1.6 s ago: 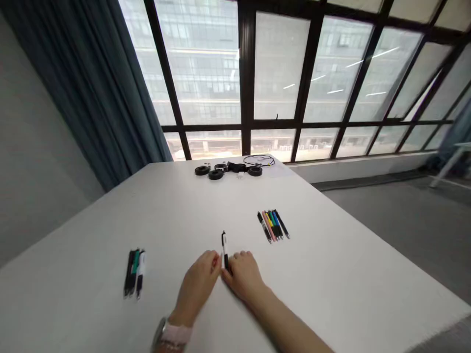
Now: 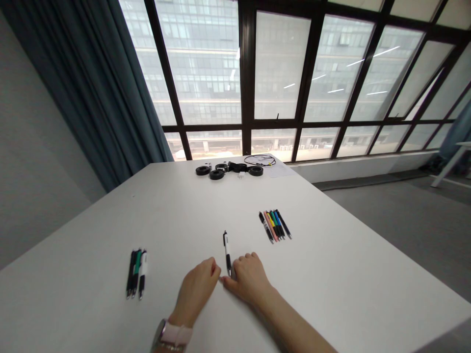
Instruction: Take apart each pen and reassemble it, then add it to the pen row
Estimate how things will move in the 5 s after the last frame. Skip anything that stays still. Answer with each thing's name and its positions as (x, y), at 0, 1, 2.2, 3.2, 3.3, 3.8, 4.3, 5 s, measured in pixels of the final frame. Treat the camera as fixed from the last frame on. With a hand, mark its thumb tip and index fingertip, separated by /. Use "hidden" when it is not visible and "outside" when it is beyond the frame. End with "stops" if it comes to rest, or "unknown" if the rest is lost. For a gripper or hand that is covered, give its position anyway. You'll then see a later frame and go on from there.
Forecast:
white pen barrel with black grip: (227, 252) (227, 252) (217, 242) (215, 259) (213, 258) (211, 258) stops
small silver pen tip cone: (229, 273) hidden hidden hidden hidden (239, 251) stops
left hand: (213, 265)/(214, 274) (214, 263)/(215, 272) (215, 245)/(223, 246) (224, 248)/(218, 268) (223, 247)/(215, 268) (219, 246)/(211, 270) (217, 245)/(209, 269) (217, 245)/(207, 268)
right hand: (223, 277)/(235, 272) (222, 269)/(232, 269) (227, 259)/(228, 275) (239, 239)/(240, 260) (239, 239)/(240, 261) (240, 238)/(243, 262) (237, 240)/(230, 246) (239, 239)/(230, 244)

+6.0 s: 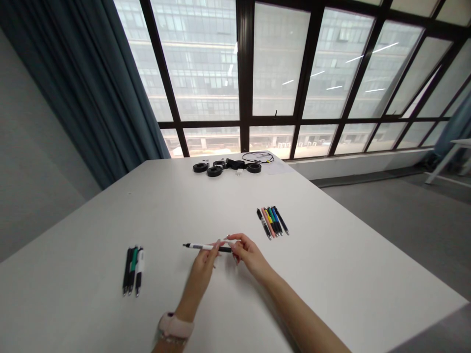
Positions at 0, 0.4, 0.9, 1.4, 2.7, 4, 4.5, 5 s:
white pen barrel with black grip: (208, 247) (207, 244) (208, 244) (210, 245) (200, 241) (221, 252) stops
thin ink refill: hidden hidden hidden hidden (225, 247) (236, 244) stops
left hand: (218, 243)/(221, 245) (221, 245)/(223, 242) (221, 243)/(223, 248) (222, 244)/(224, 248) (214, 240)/(216, 244) (226, 253)/(219, 270) (226, 252)/(222, 268) (227, 250)/(223, 264)
right hand: (230, 243)/(228, 241) (229, 243)/(230, 240) (231, 239)/(229, 246) (232, 238)/(228, 245) (229, 245)/(232, 253) (243, 247)/(243, 247) (242, 249)/(243, 248) (242, 250)/(242, 251)

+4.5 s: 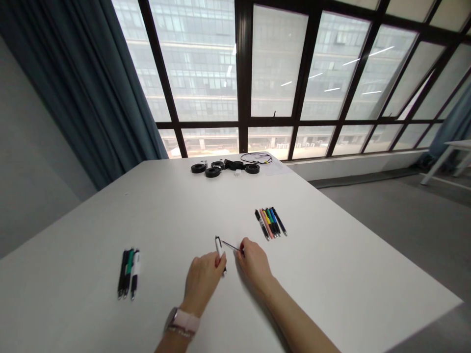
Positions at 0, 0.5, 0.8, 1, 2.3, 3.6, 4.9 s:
thin ink refill: (233, 247) (234, 247) (233, 245) (236, 243) (234, 245) (218, 244) (219, 243)
left hand: (224, 253)/(220, 270) (225, 252)/(221, 266) (225, 253)/(220, 267) (225, 252)/(220, 266) (223, 251)/(219, 262) (225, 246)/(225, 257) (223, 247)/(219, 261)
right hand: (240, 251)/(240, 250) (240, 252)/(239, 253) (242, 252)/(240, 251) (243, 250)/(242, 249) (241, 252)/(239, 251) (228, 257)/(226, 255) (233, 252)/(236, 251)

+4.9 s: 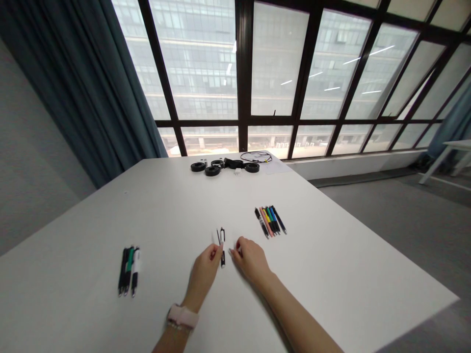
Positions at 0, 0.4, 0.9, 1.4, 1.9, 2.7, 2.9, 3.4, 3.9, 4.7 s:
thin ink refill: (219, 241) (220, 242) (219, 240) (221, 240) (225, 242) (231, 243) (231, 242) (230, 243) (229, 247) (230, 248)
left hand: (223, 245)/(220, 258) (224, 246)/(221, 259) (223, 244)/(226, 252) (225, 249)/(225, 260) (225, 248)/(227, 258) (221, 252)/(218, 247) (221, 253)/(219, 246) stops
right hand: (234, 250)/(237, 249) (238, 243)/(238, 244) (227, 257)/(223, 241) (227, 258)/(221, 246) (229, 256)/(226, 247) (232, 257)/(228, 252) (232, 255)/(227, 253) (231, 255)/(226, 254) (233, 251)/(230, 247) (236, 251)/(232, 242)

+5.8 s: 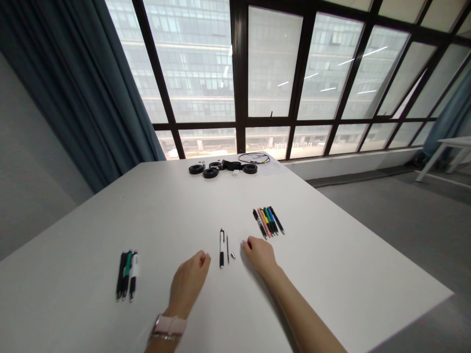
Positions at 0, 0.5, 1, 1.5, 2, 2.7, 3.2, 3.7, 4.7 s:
white pen barrel with black grip: (222, 249) (222, 249) (222, 249) (222, 249) (222, 249) (223, 246) (218, 248) (216, 248) (212, 247)
left hand: (206, 255)/(205, 269) (207, 256)/(206, 270) (208, 256)/(206, 270) (208, 256)/(206, 270) (209, 256)/(206, 269) (224, 256)/(217, 265) (221, 255)/(217, 266) (219, 255)/(217, 265) (215, 254)/(212, 265)
right hand: (246, 242)/(248, 250) (246, 243)/(247, 251) (246, 243)/(247, 250) (246, 243)/(247, 251) (246, 242)/(247, 250) (235, 249)/(231, 243) (231, 256)/(226, 249) (229, 257)/(226, 252) (225, 257)/(223, 254)

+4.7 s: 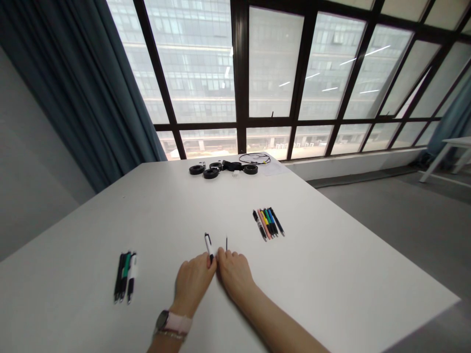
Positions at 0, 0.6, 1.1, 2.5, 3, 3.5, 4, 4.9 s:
white pen barrel with black grip: (210, 249) (204, 243) (199, 240) (202, 245) (202, 245) (201, 246) (200, 245) (188, 241)
thin ink refill: (227, 246) (221, 247) (217, 249) (213, 256) (216, 257) (219, 260) (219, 261) (219, 241)
left hand: (212, 257)/(209, 268) (208, 247)/(206, 261) (205, 243)/(208, 251) (205, 247)/(208, 248) (206, 248)/(209, 249) (204, 248)/(207, 250) (202, 248)/(204, 250) (194, 243)/(199, 244)
right hand: (222, 259)/(220, 256) (225, 261)/(219, 257) (223, 263)/(218, 261) (220, 259)/(215, 250) (224, 250)/(221, 245) (226, 250)/(229, 250) (225, 267)/(225, 264) (225, 249)/(225, 251)

